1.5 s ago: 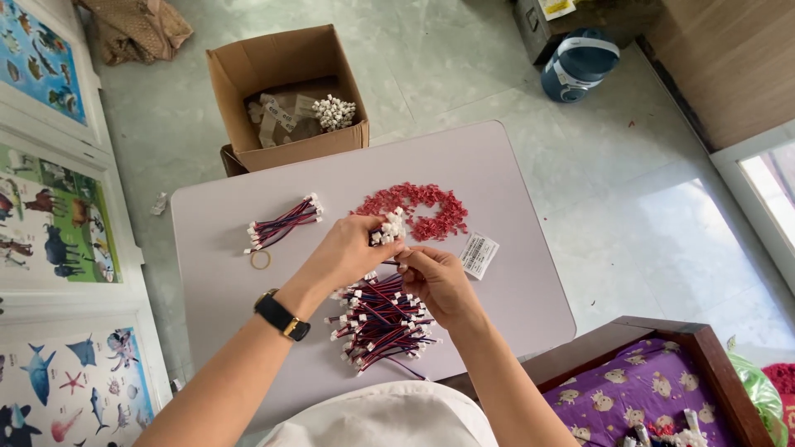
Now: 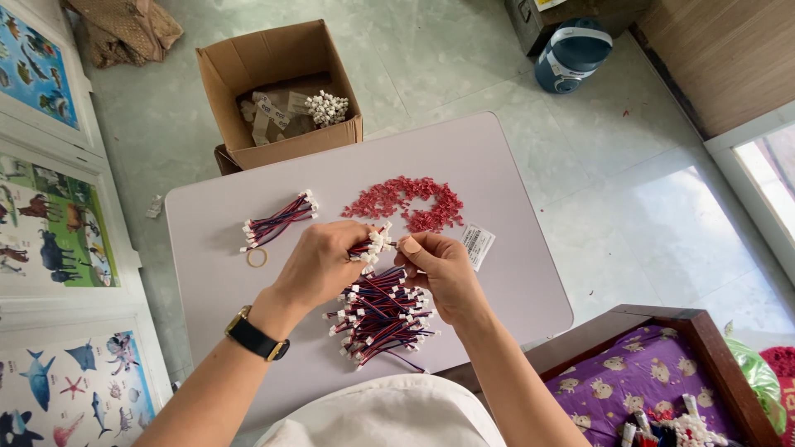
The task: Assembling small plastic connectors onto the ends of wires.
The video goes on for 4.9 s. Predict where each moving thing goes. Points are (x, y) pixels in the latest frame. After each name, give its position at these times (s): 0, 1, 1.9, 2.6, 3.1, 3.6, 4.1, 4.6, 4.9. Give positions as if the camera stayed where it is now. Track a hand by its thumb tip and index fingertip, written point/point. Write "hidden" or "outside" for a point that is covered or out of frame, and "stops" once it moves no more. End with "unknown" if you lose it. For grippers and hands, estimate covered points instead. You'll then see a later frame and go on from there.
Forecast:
bundle of red and blue wires with white connectors: (373, 245) (370, 229) (384, 216) (380, 234) (379, 256) (381, 257) (383, 253) (378, 237) (320, 213)
left hand: (366, 258)/(372, 247) (398, 250)/(384, 239) (383, 230)/(372, 223) (409, 240)/(394, 257) (400, 270)/(381, 277) (396, 268)/(383, 276) (398, 261)/(388, 266) (406, 259)/(391, 248) (346, 224)/(332, 233)
right hand: (406, 238)/(400, 247) (392, 242)/(388, 249) (419, 317)/(420, 308) (404, 254)/(400, 255) (405, 266)/(410, 235) (412, 256)/(405, 264) (410, 248)/(402, 258) (403, 250)/(398, 259) (420, 305)/(417, 299)

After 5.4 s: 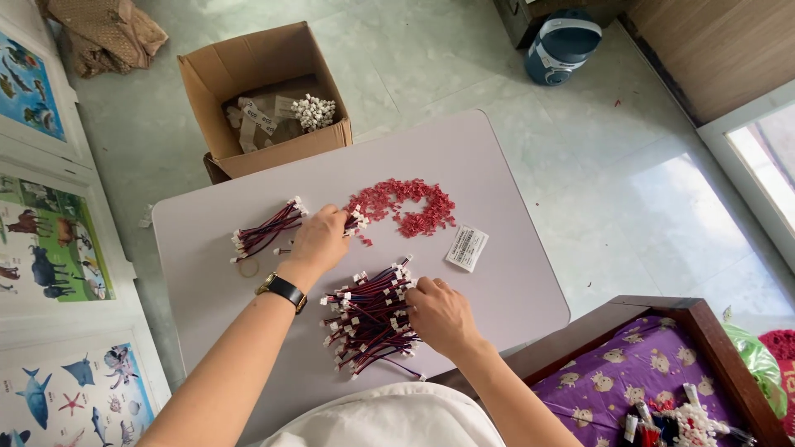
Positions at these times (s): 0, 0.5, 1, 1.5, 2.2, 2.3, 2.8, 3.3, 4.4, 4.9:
bundle of red and blue wires with white connectors: (352, 222) (360, 234) (362, 248) (368, 256) (358, 238) (320, 220) (370, 212) (359, 207) (353, 244) (367, 241)
left hand: (346, 238)/(343, 228) (378, 244)/(377, 255) (385, 257)/(378, 260) (377, 266)/(357, 277) (389, 260)/(370, 257) (353, 232)/(342, 252) (367, 225)/(361, 217) (383, 232)/(375, 229) (391, 263)/(370, 271) (384, 262)/(372, 264)
right hand: (413, 311)/(416, 306) (394, 263)/(392, 264) (401, 257)/(392, 256) (393, 260)/(389, 265) (396, 254)/(393, 257) (408, 285)/(409, 284) (409, 300)/(407, 292) (395, 250)/(389, 246) (392, 259)/(386, 261) (390, 259)/(386, 259)

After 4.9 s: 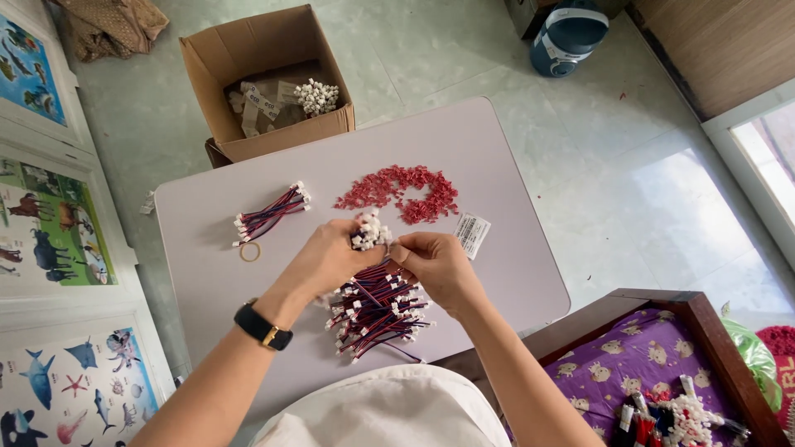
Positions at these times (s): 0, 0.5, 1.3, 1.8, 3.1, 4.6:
bundle of red and blue wires with white connectors: (369, 232) (349, 210) (364, 242) (363, 250) (336, 216) (367, 234)
left hand: (387, 254)/(374, 256) (355, 226)/(344, 221) (384, 249)/(362, 260) (387, 258)/(356, 276) (367, 231)/(349, 242) (390, 257)/(379, 253)
right hand: (392, 251)/(389, 252) (396, 315)/(397, 310) (389, 248)/(385, 252) (399, 254)/(393, 242) (417, 271)/(417, 268) (408, 267)/(405, 255)

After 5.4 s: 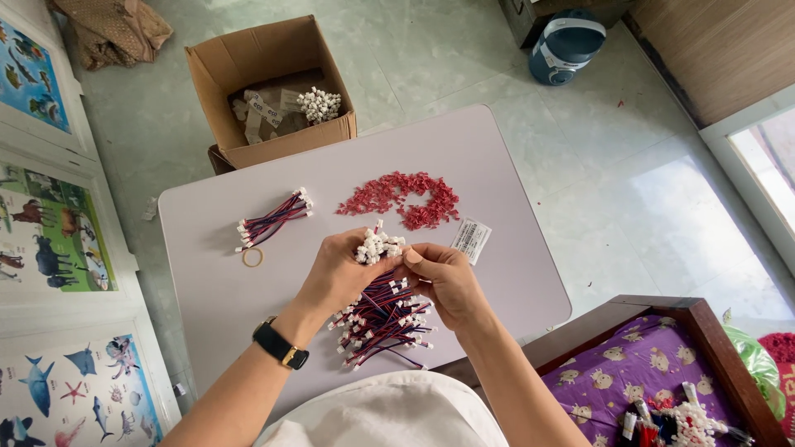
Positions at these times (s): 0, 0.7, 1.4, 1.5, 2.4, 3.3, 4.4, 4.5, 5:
bundle of red and blue wires with white connectors: (376, 247) (338, 201) (365, 217) (372, 221) (379, 220) (383, 234) (364, 225) (335, 205) (368, 212)
left hand: (399, 258)/(387, 260) (356, 218)/(348, 238) (364, 234)/(356, 221) (363, 236)/(361, 225) (393, 238)/(389, 228) (394, 247)/(374, 257) (382, 247)/(375, 254) (352, 223)/(345, 237) (364, 225)/(358, 224)
right hand: (406, 251)/(400, 257) (431, 309)/(426, 310) (404, 248)/(400, 252) (400, 248)/(396, 253) (397, 235)/(396, 246) (408, 242)/(406, 246) (396, 261)/(391, 263) (395, 315)/(394, 305) (410, 313)/(411, 316)

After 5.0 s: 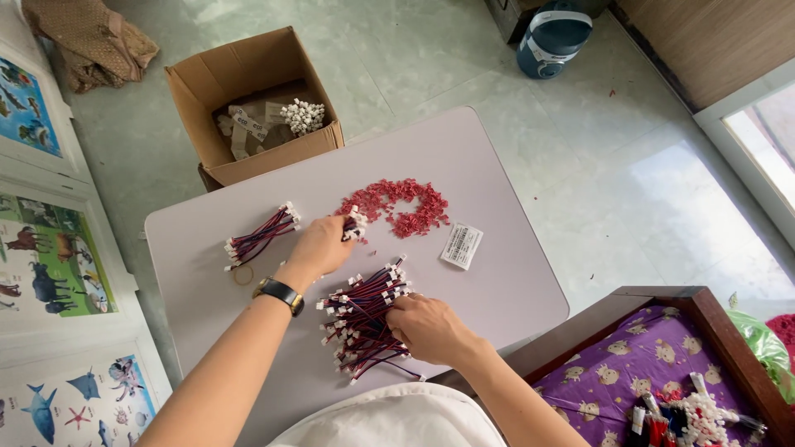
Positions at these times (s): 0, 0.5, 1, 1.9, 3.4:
bundle of red and blue wires with white connectors: (353, 226) (357, 238) (355, 247) (351, 264) (363, 245)
left hand: (350, 240)/(344, 239) (372, 251)/(370, 259) (383, 255)/(361, 272) (374, 268)/(356, 283) (380, 260)/(379, 252)
right hand: (399, 328)/(401, 331) (382, 258)/(374, 264) (390, 253)/(385, 253) (385, 256)/(378, 261) (392, 258)/(384, 262)

